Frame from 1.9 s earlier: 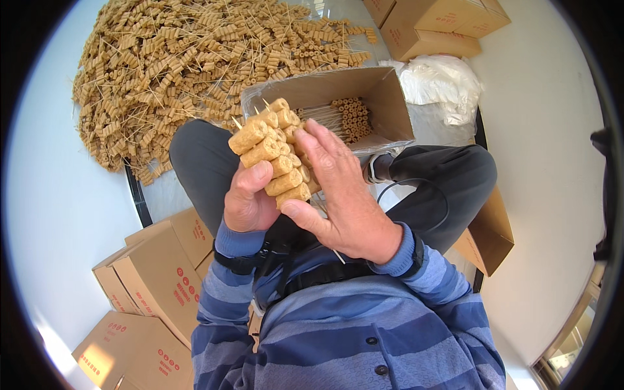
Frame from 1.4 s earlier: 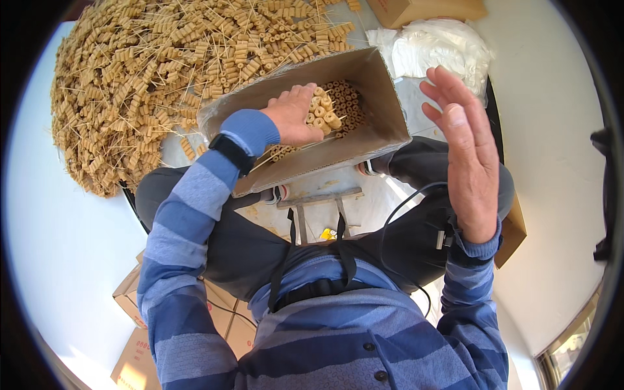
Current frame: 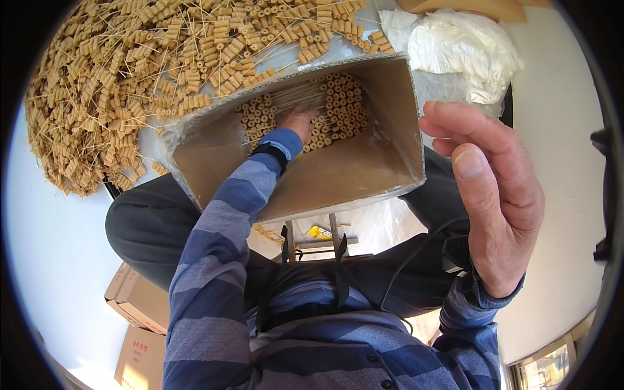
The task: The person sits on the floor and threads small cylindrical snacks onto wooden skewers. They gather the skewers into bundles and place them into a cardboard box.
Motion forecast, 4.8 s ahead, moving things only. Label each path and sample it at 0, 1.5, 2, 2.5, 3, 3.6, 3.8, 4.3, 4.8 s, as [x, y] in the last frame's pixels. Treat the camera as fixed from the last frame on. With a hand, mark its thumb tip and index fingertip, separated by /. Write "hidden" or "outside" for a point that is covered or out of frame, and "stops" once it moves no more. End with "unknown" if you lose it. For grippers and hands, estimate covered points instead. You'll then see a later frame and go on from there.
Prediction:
bundle of snack skewers: hidden [140, 114] [152, 103] [115, 129] [51, 200] [31, 191] [44, 183] [42, 217] [114, 81]
left hand: [310, 125]/[315, 114] [146, 120]/[158, 126] [164, 102]/[173, 106] [124, 127]/[135, 120] [62, 225]/[74, 211] [111, 265]/[135, 249] [152, 280]/[179, 269] [193, 297]/[212, 286] [152, 165]/[150, 168]
right hand: [470, 154]/[441, 114] [331, 161]/[328, 152] [294, 155]/[301, 150] [201, 189]/[207, 179] [85, 236]/[88, 184] [92, 215]/[103, 185] [101, 239]/[114, 204] [113, 260]/[113, 241] [178, 127]/[177, 124]

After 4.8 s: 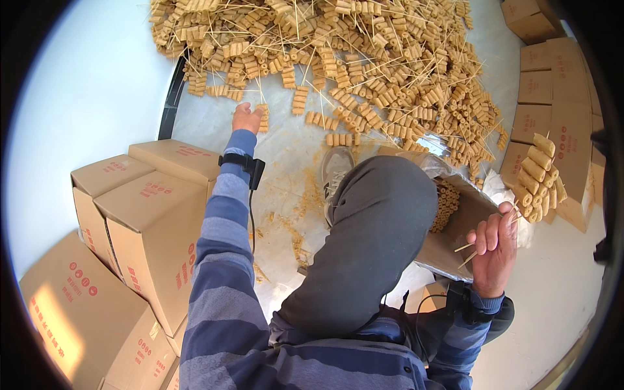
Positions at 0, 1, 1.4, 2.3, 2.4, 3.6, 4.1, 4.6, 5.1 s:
bundle of snack skewers: [537, 180] [501, 158] [498, 166] [486, 165] [482, 163] [530, 248] [518, 298] [502, 311] [477, 322]
small bunch of snack skewers: [262, 117] [262, 129] [267, 133] [259, 114] [259, 107] [499, 152] [518, 267] [485, 308] hidden
left hand: [263, 104]/[249, 102] [289, 138]/[291, 144] [263, 151]/[272, 149] [287, 125]/[290, 133] [284, 118]/[288, 124] [479, 262]/[467, 262] [499, 323]/[504, 278] [505, 297]/[521, 275] [474, 319]/[499, 287]
right hand: [513, 213]/[502, 201] [483, 200]/[469, 194] [480, 207]/[465, 200] [469, 208]/[456, 202] [466, 207]/[452, 201] [487, 287]/[468, 273] [472, 328]/[461, 320] [470, 336]/[455, 326] [451, 344]/[430, 333]

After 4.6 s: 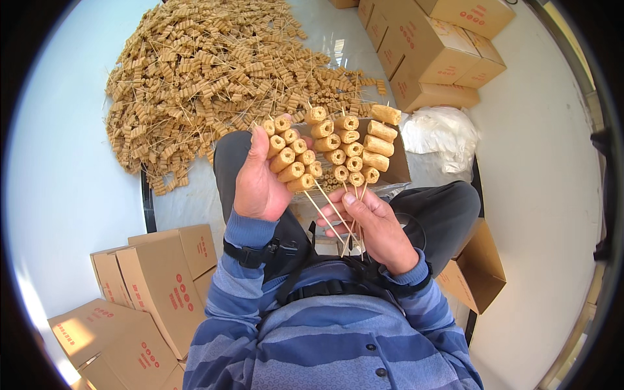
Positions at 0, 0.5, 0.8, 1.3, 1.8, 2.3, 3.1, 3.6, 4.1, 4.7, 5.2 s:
bundle of snack skewers: [331, 149] [316, 172] [319, 175] [315, 184] [298, 180] [294, 186] [293, 189] [304, 204] [310, 197] [315, 179] [334, 127]
left hand: [250, 129]/[291, 116] [255, 156]/[302, 138] [264, 160]/[315, 146] [256, 168]/[307, 150] [235, 172]/[288, 144] [236, 176]/[303, 140] [233, 181]/[300, 146] [251, 194]/[311, 164] [285, 212]/[313, 171] [302, 195]/[309, 168] [348, 143]/[327, 108]
right hand: [349, 196]/[330, 200] [336, 214]/[313, 220] [340, 208]/[320, 215] [339, 210]/[321, 219] [347, 203]/[332, 210] [339, 218]/[320, 238] [330, 216]/[340, 203] [292, 276]/[343, 174] [301, 236]/[341, 174] [311, 212]/[341, 165] [332, 210]/[349, 180]

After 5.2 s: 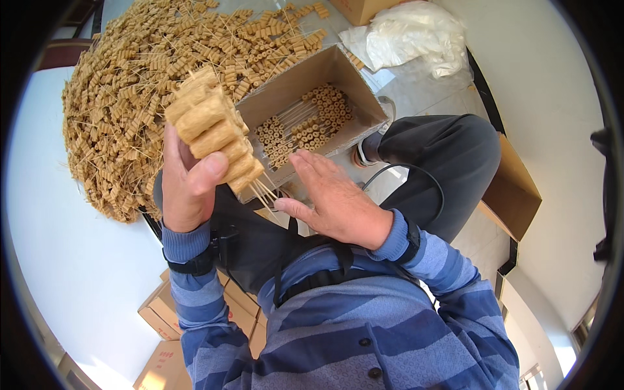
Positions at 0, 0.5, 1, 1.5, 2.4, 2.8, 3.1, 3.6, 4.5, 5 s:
bundle of snack skewers: [215, 132] [319, 95] [313, 95] [300, 104] [266, 104] [272, 101] [280, 104] [290, 107] [290, 114] [291, 116]
left hand: [223, 158]/[211, 102] [309, 126]/[298, 87] [306, 125]/[299, 93] [300, 130]/[287, 100] [291, 136]/[264, 108] [292, 140]/[264, 111] [297, 139]/[272, 113] [306, 139]/[287, 112] [308, 139]/[295, 114] [303, 139]/[294, 120]
right hand: [284, 208]/[296, 156] [308, 177]/[306, 157] [314, 187]/[311, 167] [311, 189]/[306, 170] [316, 113]/[305, 111] [310, 124]/[304, 123] [319, 132]/[319, 133] [327, 138]/[324, 135] [315, 125]/[305, 122] [312, 125]/[303, 120]

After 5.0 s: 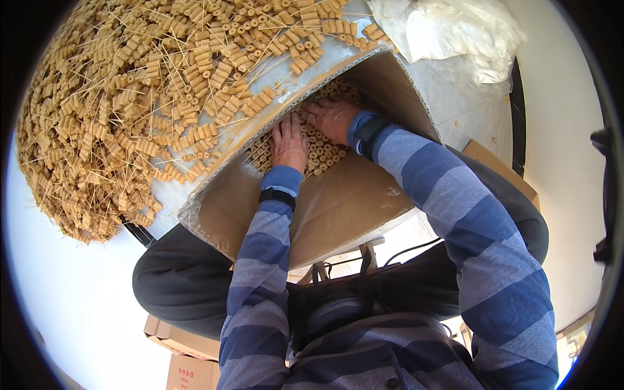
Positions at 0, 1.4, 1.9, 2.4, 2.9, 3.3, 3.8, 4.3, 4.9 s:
left hand: [306, 139]/[294, 113] [280, 154]/[269, 131] [282, 154]/[273, 130] [276, 153]/[264, 139] [283, 142]/[272, 124] [309, 153]/[299, 149] [313, 156]/[301, 157] [325, 165]/[314, 163] [324, 174]/[309, 169]
right hand: [320, 127]/[307, 115] [327, 108]/[316, 100] [323, 103]/[314, 92] [323, 105]/[316, 94] [338, 104]/[341, 101] [391, 161]/[371, 138] [419, 189]/[409, 155] [419, 183]/[410, 160] [410, 160]/[403, 128]

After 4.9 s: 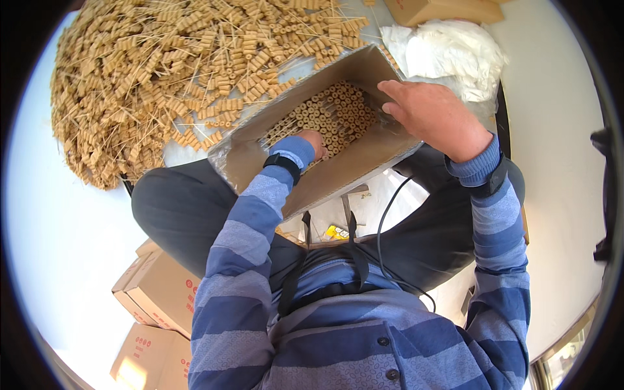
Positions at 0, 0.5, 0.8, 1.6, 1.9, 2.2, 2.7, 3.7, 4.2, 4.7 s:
pair of snack skewers: hidden hidden hidden [191, 115] [191, 115] [194, 108] [196, 127] [163, 80] [179, 40] [184, 76]
pair of snack skewers: hidden hidden hidden [155, 152] [155, 152] [155, 152] [155, 152] [155, 152] [183, 141] [203, 172]
left hand: [327, 154]/[314, 149] [121, 197]/[127, 192] [167, 193]/[172, 190] [201, 140]/[202, 127] [205, 135]/[205, 134] [211, 128]/[211, 133] [216, 149]/[217, 152] [206, 110]/[214, 114] [202, 140]/[178, 147] [226, 179]/[203, 177]
right hand: [395, 108]/[390, 88] [335, 212]/[320, 183] [339, 179]/[337, 173] [344, 179]/[334, 170] [344, 182]/[329, 169] [349, 182]/[331, 169] [340, 184]/[323, 168] [181, 108]/[190, 112] [193, 70]/[198, 78] [206, 100]/[210, 109]

